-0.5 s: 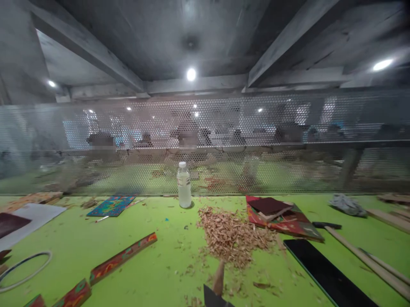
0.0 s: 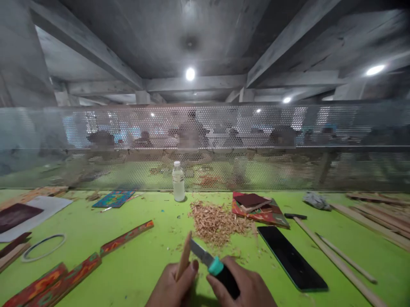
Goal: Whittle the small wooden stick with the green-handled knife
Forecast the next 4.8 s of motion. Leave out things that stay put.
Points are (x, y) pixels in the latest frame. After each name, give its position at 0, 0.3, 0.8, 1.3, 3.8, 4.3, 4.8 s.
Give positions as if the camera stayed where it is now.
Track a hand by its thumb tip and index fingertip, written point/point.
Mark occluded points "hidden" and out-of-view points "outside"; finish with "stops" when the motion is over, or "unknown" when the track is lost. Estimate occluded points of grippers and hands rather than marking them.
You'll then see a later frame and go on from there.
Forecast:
small pointed wooden stick: (184, 260) (183, 260) outside outside outside outside outside
green and black handled knife: (215, 266) (225, 250) (231, 246) (231, 239) (239, 215) (239, 211) (237, 215)
left hand: (197, 260)/(189, 286) (198, 258)/(199, 263) (181, 240)/(201, 276) (175, 232)/(179, 229) (143, 235)/(140, 227) (154, 240)/(151, 228) (213, 302)/(209, 270)
right hand: (210, 274)/(218, 281) (217, 260)/(227, 268) (221, 257)/(231, 265) (222, 249)/(231, 255) (231, 222)/(235, 219) (232, 220)/(237, 218) (229, 221)/(233, 217)

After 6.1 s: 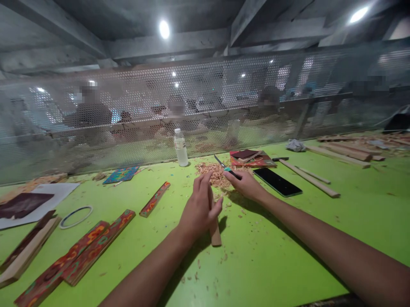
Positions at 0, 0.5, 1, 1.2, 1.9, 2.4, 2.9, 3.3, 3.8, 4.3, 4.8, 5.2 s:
small pointed wooden stick: (213, 217) (205, 190) (203, 193) (203, 194) (205, 198) (203, 201) (202, 200) (202, 200) stops
green and black handled knife: (228, 169) (228, 170) (222, 176) (221, 179) (221, 178) (218, 190) (217, 192) (217, 191) (216, 185) (217, 192) (216, 189) (219, 187)
left hand: (221, 198)/(215, 171) (212, 191)/(206, 175) (216, 190)/(213, 189) (219, 190)/(217, 194) (205, 181)/(218, 197) (217, 191)/(216, 197) (218, 191)/(217, 201) (217, 192)/(215, 201) (211, 188)/(212, 198) (216, 189)/(216, 197) stops
right hand: (222, 178)/(222, 175) (221, 178)/(222, 176) (218, 184)/(221, 184) (217, 187)/(221, 187) (218, 187)/(220, 187) (218, 198)/(223, 198) (218, 201)/(222, 199) (218, 199)/(223, 196) (215, 193)/(221, 194) (217, 200)/(222, 199) (215, 198)/(221, 197) (217, 195)/(225, 196)

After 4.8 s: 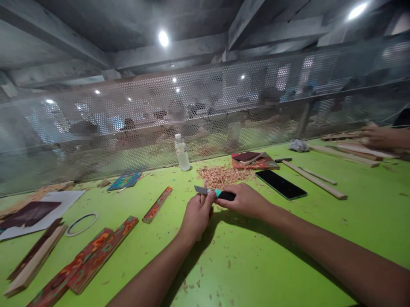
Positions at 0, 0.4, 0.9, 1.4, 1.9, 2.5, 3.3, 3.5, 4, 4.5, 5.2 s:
left hand: (215, 194)/(214, 204) (216, 194)/(216, 201) (213, 194)/(213, 202) (214, 196)/(211, 194) (214, 194)/(212, 194) (213, 194)/(211, 199) (214, 193)/(213, 195) (214, 193)/(213, 198) stops

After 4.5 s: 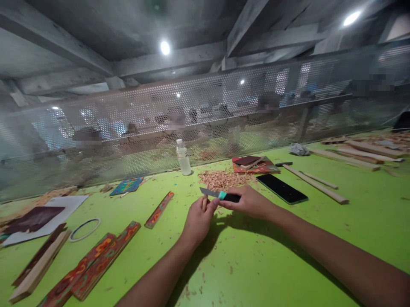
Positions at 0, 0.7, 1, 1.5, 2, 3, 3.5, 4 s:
right hand: (220, 203)/(226, 204) (219, 205)/(225, 205) (219, 205)/(225, 205) (219, 205)/(225, 206) (218, 202)/(224, 204) (219, 207)/(225, 207) (218, 206)/(224, 206) (222, 193)/(224, 192)

